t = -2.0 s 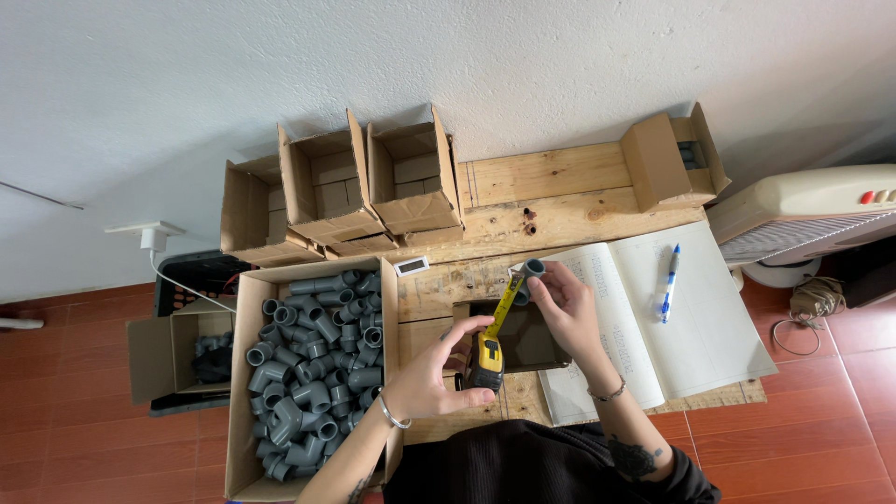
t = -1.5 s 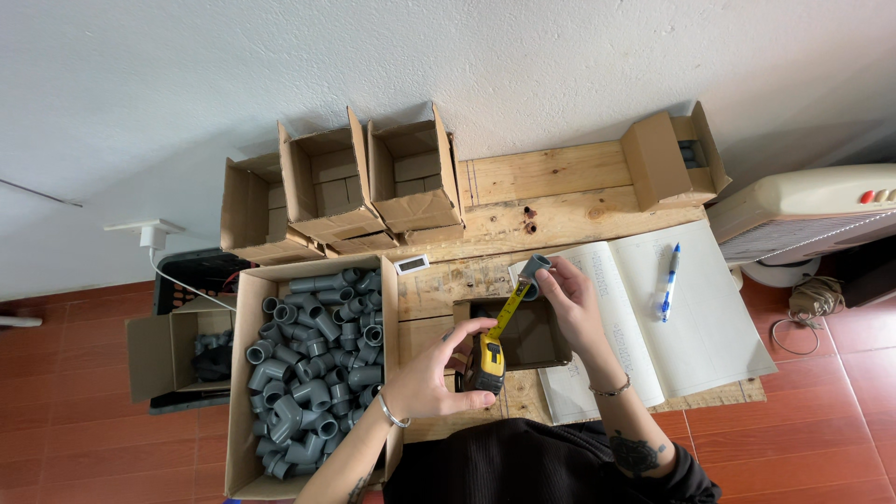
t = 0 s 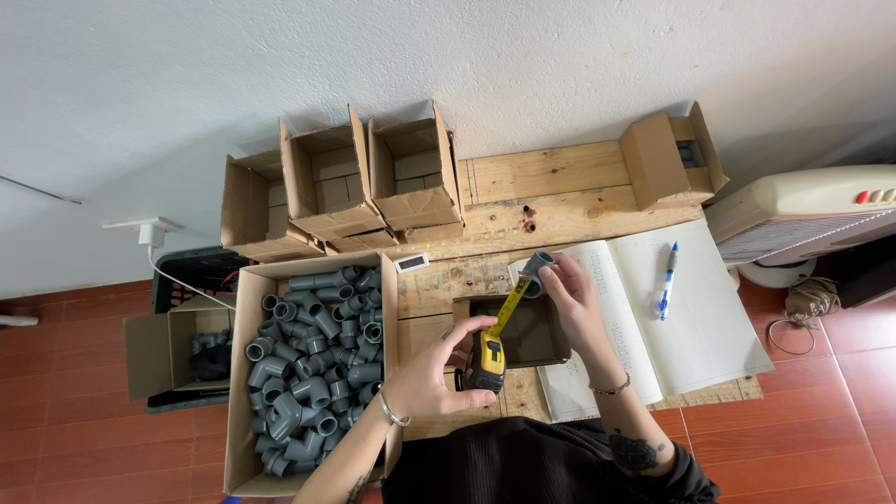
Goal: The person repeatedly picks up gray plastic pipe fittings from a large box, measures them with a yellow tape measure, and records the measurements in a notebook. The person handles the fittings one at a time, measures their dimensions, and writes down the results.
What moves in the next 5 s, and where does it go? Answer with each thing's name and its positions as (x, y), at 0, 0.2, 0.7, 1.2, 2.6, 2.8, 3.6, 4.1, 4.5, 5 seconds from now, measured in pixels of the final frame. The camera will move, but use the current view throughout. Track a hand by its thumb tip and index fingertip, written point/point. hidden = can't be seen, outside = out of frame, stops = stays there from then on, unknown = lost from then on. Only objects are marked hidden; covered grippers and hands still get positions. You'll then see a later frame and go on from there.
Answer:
gray plastic elbow fitting: (536, 269) (535, 270) (506, 282) (507, 281) (506, 280) (512, 279) stops
left hand: (495, 399)/(498, 324) (494, 398)/(496, 323) (496, 391)/(494, 318) (497, 390)/(495, 315) (495, 387)/(494, 315) (496, 387)/(494, 312) (500, 381)/(489, 303) stops
right hand: (542, 267)/(534, 274) (536, 273)/(543, 272) (524, 281)/(510, 257) (526, 280)/(513, 256) (526, 280)/(513, 262) (524, 285)/(524, 271) (514, 290)/(522, 274) stops

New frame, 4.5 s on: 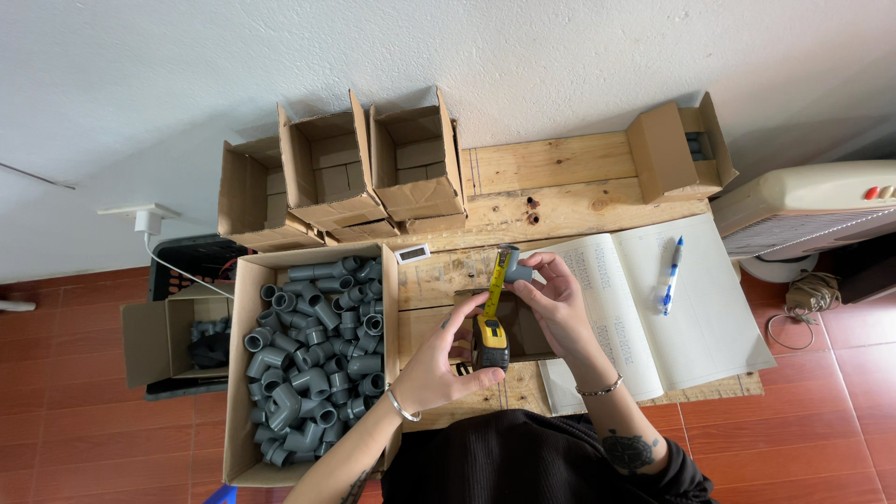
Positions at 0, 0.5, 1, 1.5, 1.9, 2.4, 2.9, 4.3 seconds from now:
yellow and black tape measure: (491, 342) (491, 342) (495, 352) (499, 360) (498, 360) (498, 361) (498, 359) (495, 353)
left hand: (502, 374)/(491, 295) (501, 374)/(490, 295) (502, 385)/(495, 305) (506, 395)/(504, 312) (507, 395)/(504, 313) (506, 394)/(504, 313) (506, 394)/(503, 311) (504, 386)/(498, 306)
right hand: (518, 283)/(527, 268) (516, 284)/(526, 269) (540, 269)/(525, 264) (546, 264)/(524, 263) (545, 265)/(525, 263) (545, 266)/(523, 264) (546, 264)/(526, 265) (529, 274)/(515, 255)

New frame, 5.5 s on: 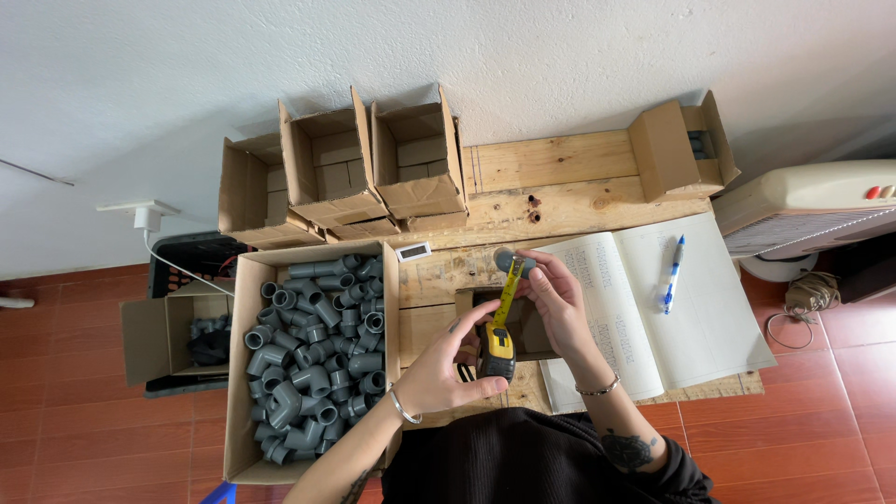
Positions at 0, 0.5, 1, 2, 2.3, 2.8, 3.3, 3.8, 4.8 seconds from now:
yellow and black tape measure: (497, 351) (435, 294) stops
gray plastic elbow fitting: (514, 263) (539, 283) (521, 300) (507, 338) stops
blue and white pen: (673, 273) (673, 273) (673, 273) (673, 273) (673, 273) (685, 256) (731, 266) (727, 254) (690, 276)
left hand: (507, 384)/(500, 302) (456, 312)/(429, 260) (446, 324)/(439, 285) (501, 364)/(485, 288) (497, 364)/(484, 290) stops
right hand: (533, 272)/(519, 255) (567, 270)/(543, 267) (541, 290)/(523, 287) (498, 319)/(498, 323) (567, 291)/(562, 275) (679, 259)/(682, 236) (718, 245)/(719, 235) (694, 245)/(691, 248) (704, 274)/(681, 253)

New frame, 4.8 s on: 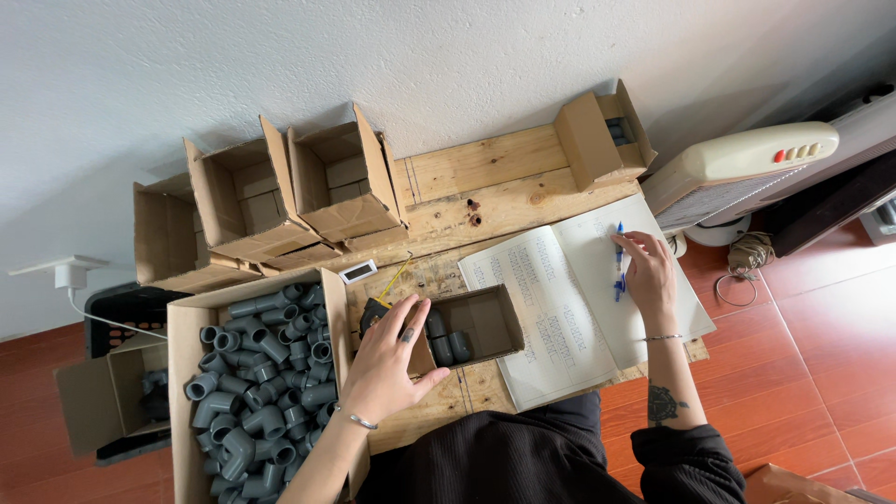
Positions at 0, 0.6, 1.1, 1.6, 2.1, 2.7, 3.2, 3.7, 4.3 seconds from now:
yellow and black tape measure: (372, 314) (372, 314) (372, 314) (372, 314) (372, 314) (382, 312) (399, 332) (420, 357) (423, 362)
gray plastic elbow fitting: (238, 452) (238, 452) (238, 452) (239, 417) (412, 319) (457, 279) (459, 284) (463, 277) (459, 275)
left hand: (446, 370)/(427, 302) (412, 354)/(404, 304) (229, 421)/(218, 420) (265, 408)/(243, 397) (430, 327)/(408, 322) (387, 337)/(397, 304) (421, 362)/(408, 301) (432, 399)/(427, 312) (434, 401)/(428, 312)
right hand: (639, 254)/(615, 237) (581, 252)/(561, 238) (484, 274)/(466, 278) (464, 288)/(448, 293) (421, 338)/(415, 309) (454, 291)/(447, 262) (451, 294)/(455, 260) (454, 288)/(458, 255) (455, 289)/(458, 256)

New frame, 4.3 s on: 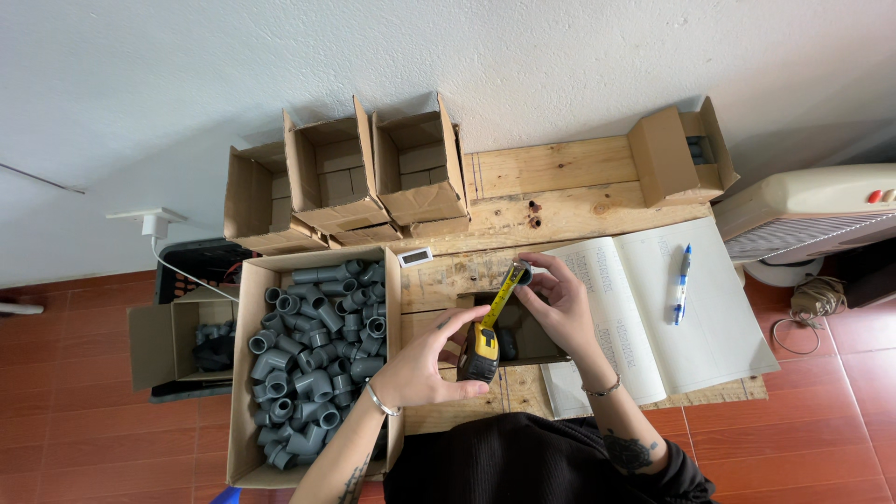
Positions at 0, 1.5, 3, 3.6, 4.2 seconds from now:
right hand: (516, 287)/(522, 255) (515, 286)/(519, 257) (527, 274)/(521, 264) (525, 273)/(519, 264) (543, 266)/(533, 273)

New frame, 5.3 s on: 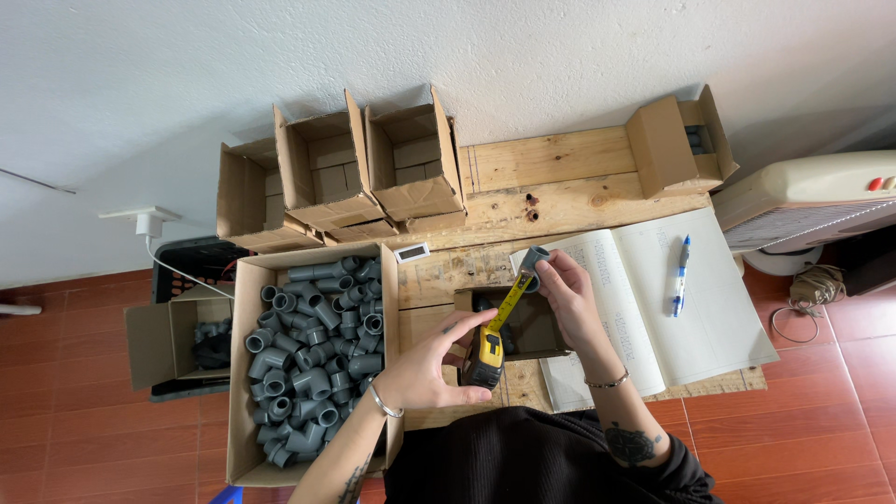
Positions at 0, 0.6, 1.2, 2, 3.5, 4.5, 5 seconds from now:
gray plastic elbow fitting: (532, 263) (532, 264) (525, 268) (509, 275) (508, 276) (510, 267) (510, 267)
left hand: (491, 403)/(495, 313) (491, 402)/(495, 312) (494, 394)/(490, 305) (495, 396)/(492, 308) (497, 396)/(493, 307) (500, 386)/(484, 294) (499, 387)/(485, 295)
right hand: (542, 262)/(532, 270) (541, 262)/(531, 269) (528, 267)/(523, 241) (527, 272)/(513, 251) (529, 270)/(516, 251) (510, 282)/(520, 264) (511, 282)/(521, 265)

